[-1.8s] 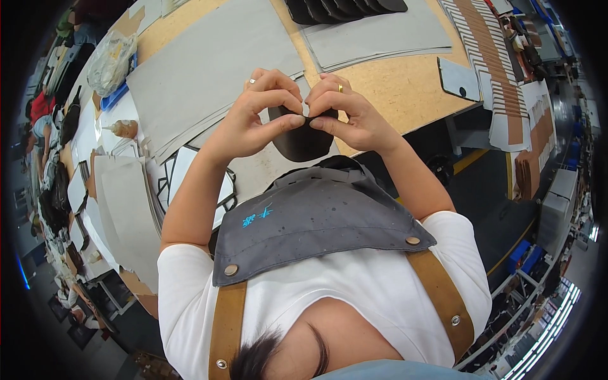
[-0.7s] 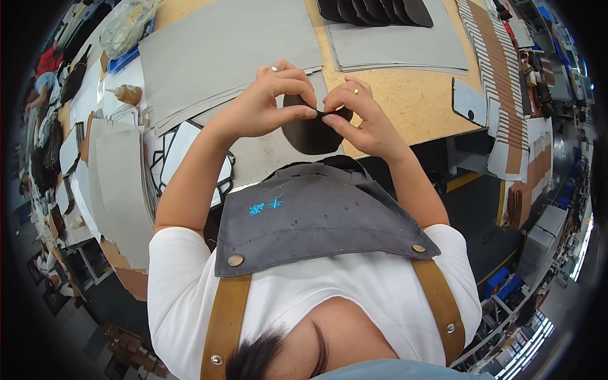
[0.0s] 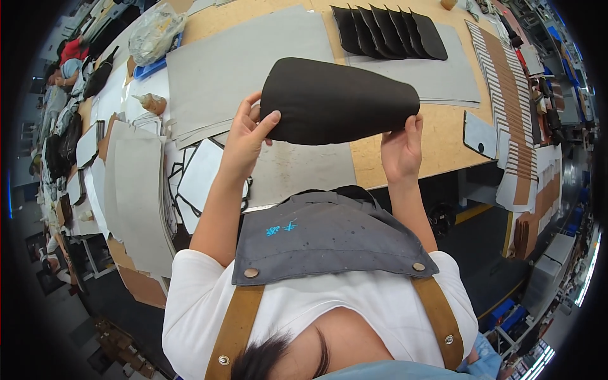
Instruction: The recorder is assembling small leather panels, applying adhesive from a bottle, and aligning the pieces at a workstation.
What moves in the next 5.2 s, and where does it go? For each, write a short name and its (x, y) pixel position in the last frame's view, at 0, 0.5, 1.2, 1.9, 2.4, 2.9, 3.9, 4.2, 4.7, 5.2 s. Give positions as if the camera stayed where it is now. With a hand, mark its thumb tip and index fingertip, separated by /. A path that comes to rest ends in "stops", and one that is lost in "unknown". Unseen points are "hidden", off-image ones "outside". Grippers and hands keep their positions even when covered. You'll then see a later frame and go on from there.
black leather panel with white lining: (337, 101) (289, 134) (302, 149) (311, 148) (318, 145) (317, 149) (313, 155) stops
left hand: (278, 116)/(267, 93) (258, 148)/(278, 114) (265, 145)/(283, 117) (289, 141)/(291, 128) (288, 147)/(290, 140) (291, 172)/(287, 165) (292, 190)/(287, 185) (290, 190)/(284, 187) (285, 186)/(273, 187) (279, 153)/(279, 151)
right hand: (412, 122)/(411, 116) (342, 136)/(345, 118) (328, 141)/(323, 135) (354, 146)/(351, 140) (355, 148)/(351, 142) (345, 177)/(343, 175) (343, 184)/(337, 181) (341, 182)/(333, 180) (338, 180)/(331, 177) (341, 181)/(336, 178)

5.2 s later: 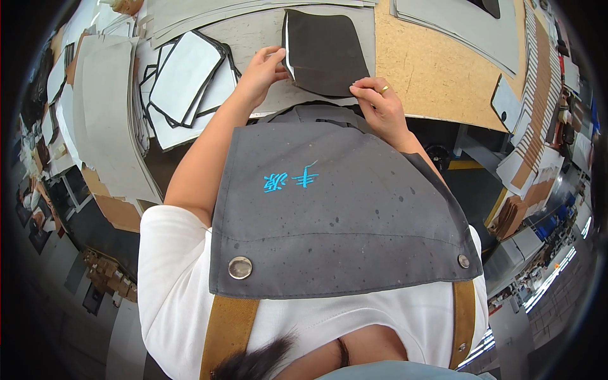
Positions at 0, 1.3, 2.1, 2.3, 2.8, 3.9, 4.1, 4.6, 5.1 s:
black leather panel with white lining: (325, 54) (350, 37) (353, 14) (360, 13) (371, 37) (362, 31) (362, 40) (361, 29) (363, 28)
left hand: (284, 50)/(283, 48) (295, 11)/(294, 6) outside (286, 2)/outside (340, 8)/outside (341, 8)/(347, 2) (335, 8)/(336, 6) (329, 1)/outside (331, 9)/(336, 1)
right hand: (358, 97)/(354, 93) (384, 77)/(384, 52) (394, 54)/(398, 48) (410, 50)/(412, 45) (414, 51)/(415, 42) (417, 45)/(414, 37) (410, 44)/(409, 33) (410, 25)/(408, 19) (413, 24)/(409, 20)

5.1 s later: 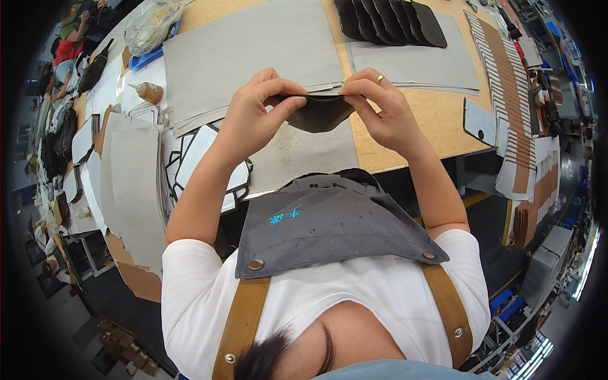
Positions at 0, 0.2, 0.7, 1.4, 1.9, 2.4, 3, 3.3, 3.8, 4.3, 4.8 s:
black leather panel with white lining: (320, 111) (315, 120) (306, 134) (293, 121) (286, 129) (282, 141) (283, 149) (285, 151) (284, 141) (289, 133) (293, 126)
left hand: (297, 103)/(300, 96) (301, 105)/(303, 100) (304, 101)/(305, 99) (310, 96)/(310, 88) (300, 102)/(293, 100) (306, 111)/(302, 109) (300, 124)/(297, 122) (300, 129)/(296, 126) (300, 109)/(298, 102) (308, 122)/(306, 115) (287, 114)/(290, 99)
right hand: (351, 96)/(347, 95) (348, 99)/(345, 95) (332, 112)/(332, 104) (319, 95)/(323, 96) (314, 106)/(316, 103) (310, 116)/(310, 111) (308, 131)/(310, 123) (307, 133)/(308, 127) (330, 127)/(333, 120) (318, 128)/(322, 125) (328, 131)/(332, 128)

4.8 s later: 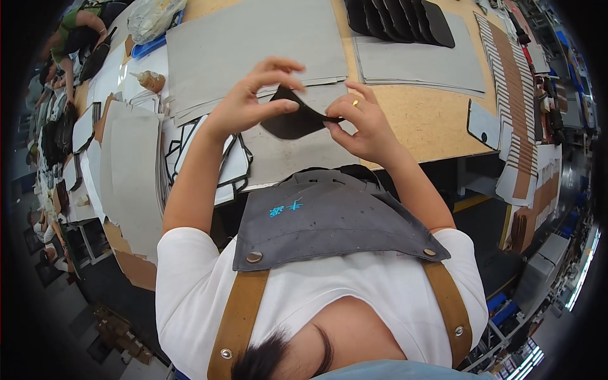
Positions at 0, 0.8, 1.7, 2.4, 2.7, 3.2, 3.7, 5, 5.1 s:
black leather panel with white lining: (296, 118) (310, 111) (329, 143) (324, 150) (324, 150) (324, 150) (324, 150) (316, 144) (313, 145)
amber glue squeeze bottle: (150, 81) (150, 81) (146, 80) (204, 96) (248, 118) (341, 61) (399, 27) (411, 114) (401, 114)
left hand: (291, 106)/(294, 91) (266, 130)/(263, 126) (169, 80)/(150, 93) (270, 103)/(262, 87) (301, 133)/(291, 100) (239, 109)/(238, 99) (275, 113)/(277, 105) (290, 148)/(293, 145) (298, 137)/(298, 131)
right hand: (332, 125)/(336, 122) (325, 152)/(326, 145) (356, 153)/(350, 162) (300, 100)/(294, 109) (321, 108)/(297, 126) (389, 63)/(370, 55) (441, 41)/(425, 28) (434, 111)/(408, 105) (420, 109)/(396, 106)

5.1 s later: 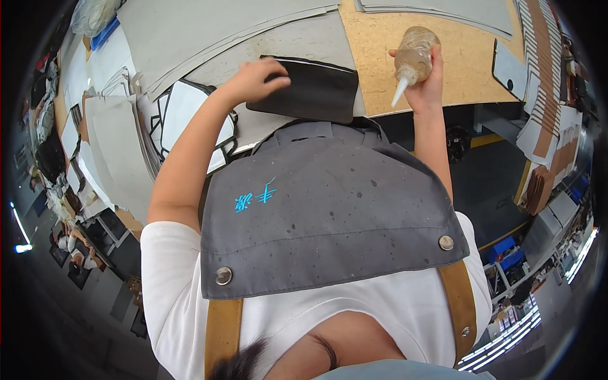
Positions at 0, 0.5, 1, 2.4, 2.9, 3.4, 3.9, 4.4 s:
amber glue squeeze bottle: (415, 57) (345, 47) (351, 35) (288, 33) (282, 38) (287, 35) (296, 34) (308, 33)
left hand: (285, 84)/(286, 75) (292, 76)/(298, 63) (297, 74)/(304, 67) (298, 90)/(305, 71) stops
right hand: (438, 46)/(407, 40) (357, 27)/(337, 33) (367, 12)/(343, 21) (277, 32)/(297, 2) (271, 50)/(287, 8) (274, 48)/(291, 4) (284, 48)/(298, 6) (300, 40)/(312, 2)

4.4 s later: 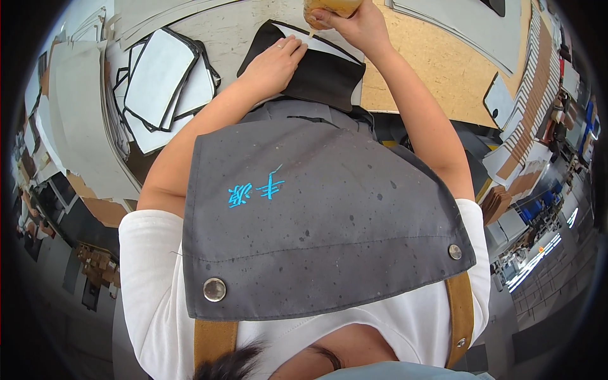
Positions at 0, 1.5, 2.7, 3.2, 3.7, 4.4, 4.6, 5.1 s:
black leather panel with white lining: (309, 69) (309, 68) (306, 67) (313, 49) (316, 44) (307, 75) stops
amber glue squeeze bottle: (330, 9) (436, 35) (429, 7) (437, 29) (445, 35) (435, 88) (435, 90) (436, 94)
left hand: (292, 65)/(305, 45) (286, 59)/(301, 46) (266, 42)/(261, 20) (265, 50)/(265, 27) (268, 55)/(272, 35) (269, 58)/(267, 42) (258, 57)/(255, 36) (258, 70)/(270, 61)
right hand: (318, 14)/outside (449, 32)/(429, 26) (464, 19)/(433, 7) (463, 41)/(431, 28) (471, 45)/(444, 31) (428, 89)/(451, 84) (425, 77)/(448, 67) (311, 59)/(315, 52)

